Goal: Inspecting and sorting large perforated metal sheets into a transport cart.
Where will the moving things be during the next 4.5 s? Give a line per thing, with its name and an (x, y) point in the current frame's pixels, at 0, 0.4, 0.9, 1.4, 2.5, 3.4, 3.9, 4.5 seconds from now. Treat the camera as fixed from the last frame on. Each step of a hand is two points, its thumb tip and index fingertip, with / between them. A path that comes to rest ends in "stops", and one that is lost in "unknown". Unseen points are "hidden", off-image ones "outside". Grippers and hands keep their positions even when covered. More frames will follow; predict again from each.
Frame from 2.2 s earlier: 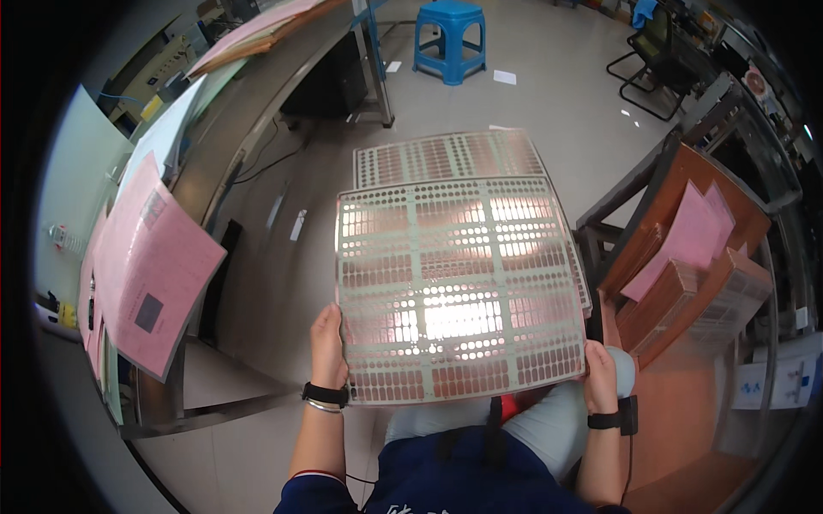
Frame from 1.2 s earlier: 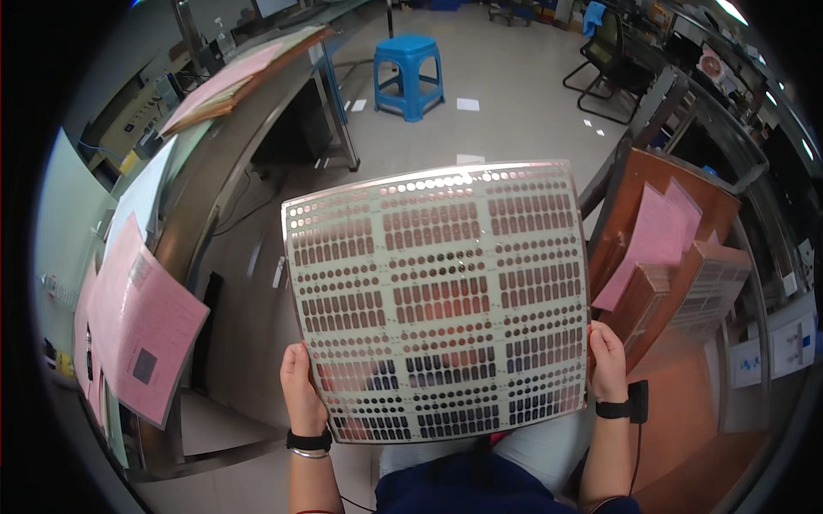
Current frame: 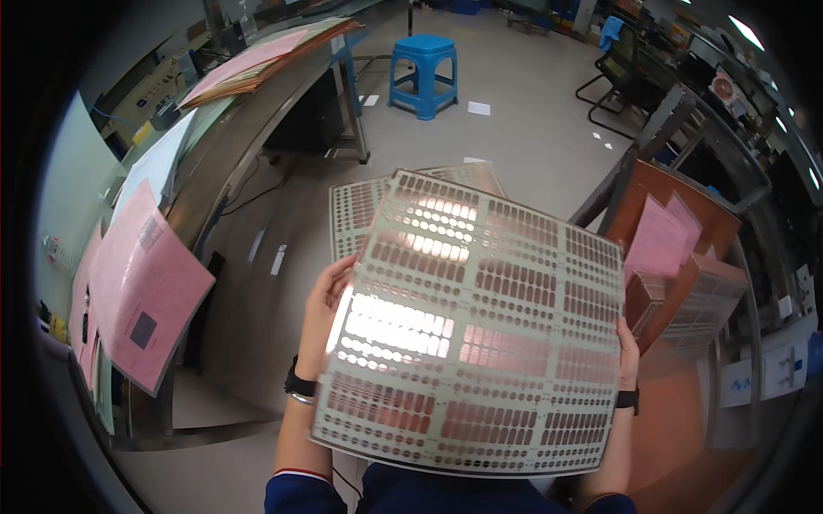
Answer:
perforated copper and green sheet: (482, 324) (472, 251) (452, 271) (459, 262) (509, 219) (569, 349) (536, 314) (545, 305)
left hand: (352, 295)/(356, 270) (372, 343)/(390, 317) (327, 333)/(337, 318) (316, 331)/(325, 313) (338, 324)/(350, 299) (342, 326)/(338, 310) (347, 307)/(332, 271) (332, 307)/(326, 277)
right hand: (621, 317)/(601, 305) (585, 332)/(575, 310) (585, 359)/(571, 340) (580, 369)/(563, 348) (633, 336)/(620, 317) (654, 291)/(642, 267) (647, 309)/(628, 281) (649, 320)/(628, 294)

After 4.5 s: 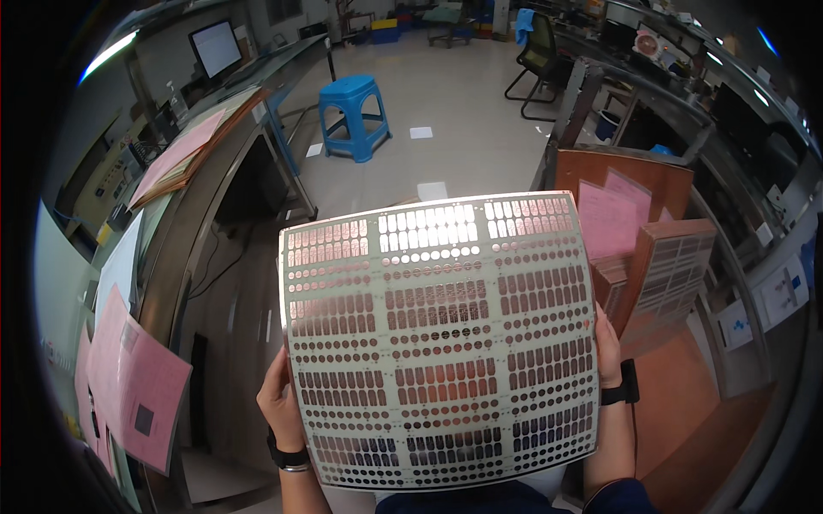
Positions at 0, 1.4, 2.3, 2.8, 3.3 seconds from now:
perforated copper and green sheet: (442, 344) (716, 376) (669, 289) stops
left hand: (296, 371)/(284, 346) (315, 351)/(320, 333) (300, 376)/(307, 364) (319, 384)/(310, 385) (314, 380)/(313, 386)
right hand: (603, 312)/(576, 290) (685, 411)/(692, 402) (624, 328)/(645, 314) (531, 331)/(531, 310) (480, 375)/(471, 356)

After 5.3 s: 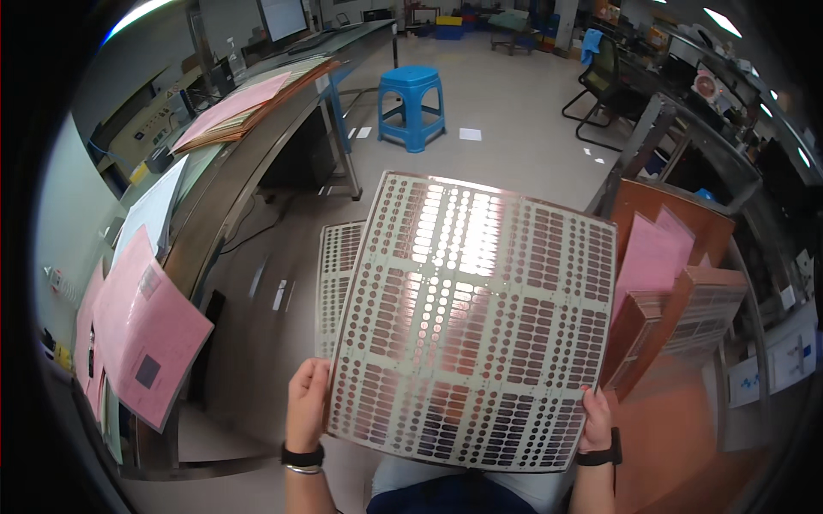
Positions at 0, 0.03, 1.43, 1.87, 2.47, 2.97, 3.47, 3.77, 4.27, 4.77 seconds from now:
perforated copper and green sheet: (473, 321) (473, 320) (438, 363) (445, 357) (448, 346) (473, 359) (480, 344) (482, 342) (484, 348) (484, 353)
left hand: (314, 363)/(331, 368) (314, 363)/(333, 364) (319, 376)/(332, 368) (314, 376)/(324, 366) (301, 369)/(313, 360) (303, 350)/(302, 333) (341, 356)/(357, 335) (344, 358)/(358, 334) (345, 358)/(356, 338) (334, 357)/(343, 338)
right hand: (587, 390)/(575, 380) (593, 388)/(581, 377) (586, 370)/(569, 365) (585, 370)/(570, 364) (603, 352)/(593, 344) (637, 327)/(632, 297) (630, 343)/(610, 320) (630, 345)/(617, 319) (635, 346)/(617, 322) (615, 349)/(589, 338)

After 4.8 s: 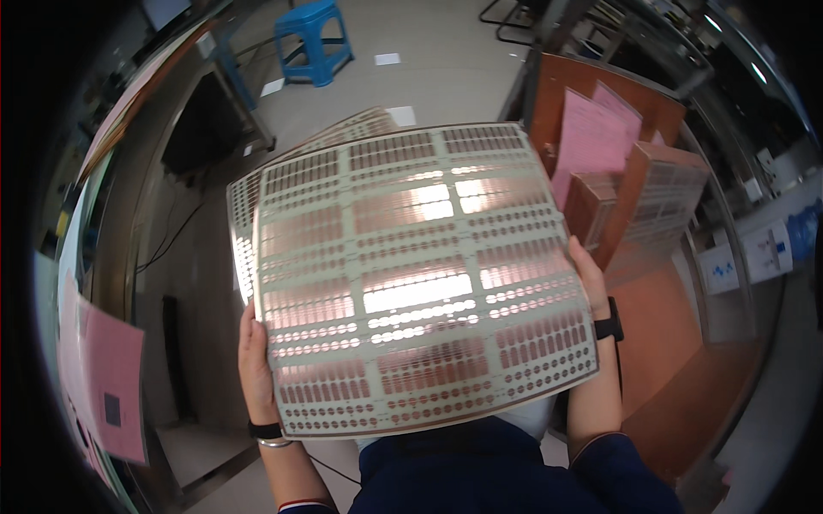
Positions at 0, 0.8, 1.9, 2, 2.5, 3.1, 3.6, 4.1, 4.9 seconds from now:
perforated copper and green sheet: (418, 270) (346, 132) (339, 168) (345, 218) (346, 291) (351, 277) (416, 237) (450, 333) (392, 252)
left hand: (255, 322)/(262, 296) (327, 337)/(328, 297) (298, 327)/(307, 290) (275, 326)/(290, 296) (267, 321)/(287, 301) (254, 324)/(268, 308) (241, 326)/(256, 306) (269, 323)/(265, 304) (286, 350)/(257, 308)
right hand: (569, 238)/(535, 230) (533, 275)/(510, 237) (589, 256)/(569, 233) (616, 249)/(596, 232) (582, 249)/(549, 241) (582, 241)/(540, 238) (583, 236)/(539, 229) (574, 189)/(558, 190) (576, 222)/(551, 198)

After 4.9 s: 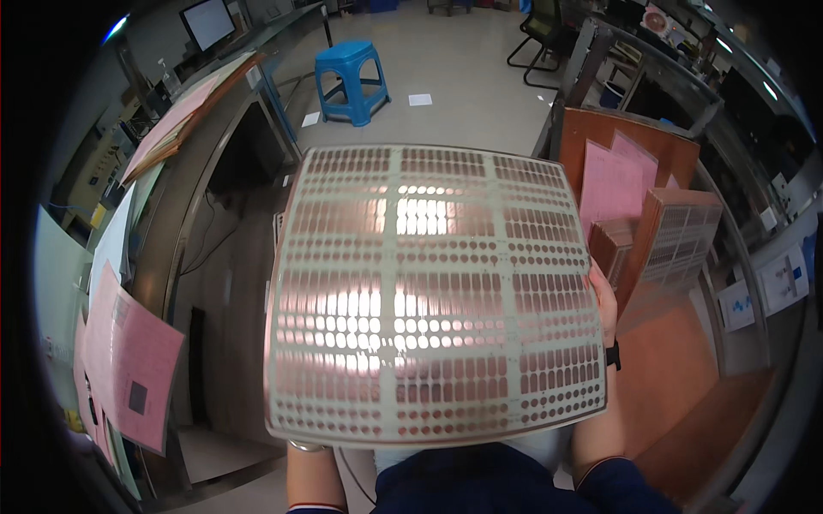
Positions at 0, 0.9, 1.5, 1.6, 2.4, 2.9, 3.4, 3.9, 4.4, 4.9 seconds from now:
perforated copper and green sheet: (440, 285) (453, 208) (553, 214) (593, 208) (699, 343) (676, 256) stops
perforated copper and green sheet: (290, 350) (290, 350) (290, 350) (290, 350) (290, 350) (290, 350) (364, 273) (362, 269) (373, 239) (339, 299)
left hand: (327, 366)/(304, 327) (344, 363)/(345, 324) (308, 337)/(327, 301) (316, 335)/(332, 295) (339, 334)/(342, 308) (297, 339)/(303, 323) (290, 345)/(298, 358) (275, 354)/(293, 365) (266, 346)/(291, 317) (284, 354)/(287, 341)
right hand: (592, 266)/(571, 245) (579, 335)/(570, 290) (559, 358)/(556, 319) (600, 354)/(605, 318) (652, 360)/(649, 359) (622, 305)/(641, 291) (499, 327)/(502, 307) (540, 333)/(530, 339) (548, 317)/(536, 300) (572, 307)/(555, 305)

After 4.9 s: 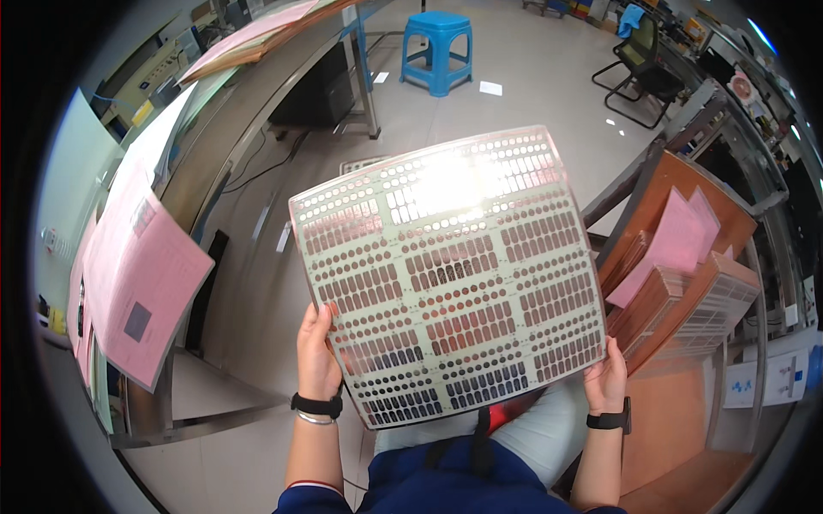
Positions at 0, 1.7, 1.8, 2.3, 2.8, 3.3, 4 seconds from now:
perforated copper and green sheet: (450, 276) (491, 313) (479, 315) (476, 292) (505, 221) (500, 263) (498, 214)
left hand: (323, 309)/(330, 296) (276, 285)/(272, 263) (253, 273)/(269, 237) (307, 275)/(335, 243) (409, 332)/(408, 298) (343, 320)/(354, 293) (382, 314)/(401, 292)
right hand: (619, 338)/(605, 331) (655, 285)/(653, 272) (648, 272)/(642, 258) (639, 314)/(617, 295) (623, 331)/(612, 329) (648, 342)/(615, 328) (584, 349)/(567, 327)

